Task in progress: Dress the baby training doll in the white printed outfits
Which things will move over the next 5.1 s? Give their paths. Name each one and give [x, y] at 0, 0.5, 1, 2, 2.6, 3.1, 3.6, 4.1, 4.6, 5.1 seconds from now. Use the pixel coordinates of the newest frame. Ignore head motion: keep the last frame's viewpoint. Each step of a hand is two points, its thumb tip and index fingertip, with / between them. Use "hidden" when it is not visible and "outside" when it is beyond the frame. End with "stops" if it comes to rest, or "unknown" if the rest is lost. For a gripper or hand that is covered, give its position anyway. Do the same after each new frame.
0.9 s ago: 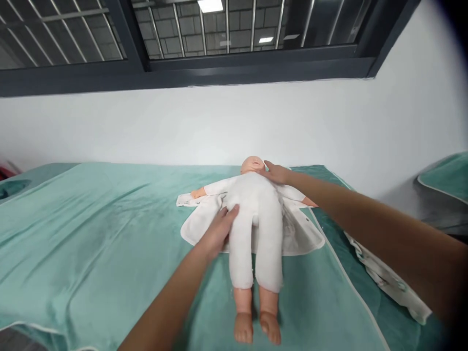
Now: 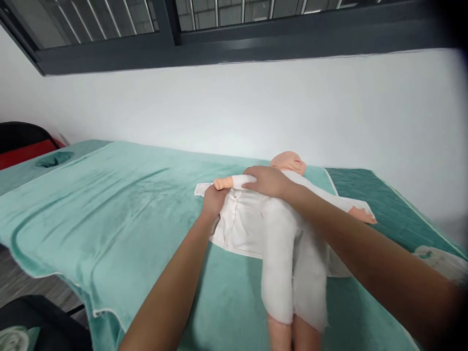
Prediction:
baby training doll: [288, 206] [295, 206] [294, 205] [291, 210] [294, 201] [279, 196] [279, 197] [279, 197] [279, 197] [267, 186]
white printed baby shirt: [243, 222] [241, 222] [242, 225] [245, 223] [252, 225] [247, 215] [284, 208] [322, 217] stops
left hand: [230, 187]/[230, 189] [224, 184]/[223, 188] [234, 190]/[236, 194] [233, 188]/[233, 185] [250, 186]/[248, 189] [265, 169]/[263, 171] [303, 212]/[311, 207] [287, 247]/[285, 228] [308, 167]/[306, 165] [312, 200]/[320, 198]
right hand: [242, 182]/[242, 176] [252, 190]/[253, 186] [251, 189]/[254, 188] [257, 173]/[255, 169] [326, 189]/[320, 189] [306, 195]/[302, 179] [301, 201]/[293, 186] [300, 201]/[292, 187] [302, 199]/[293, 184] [308, 198]/[294, 190]

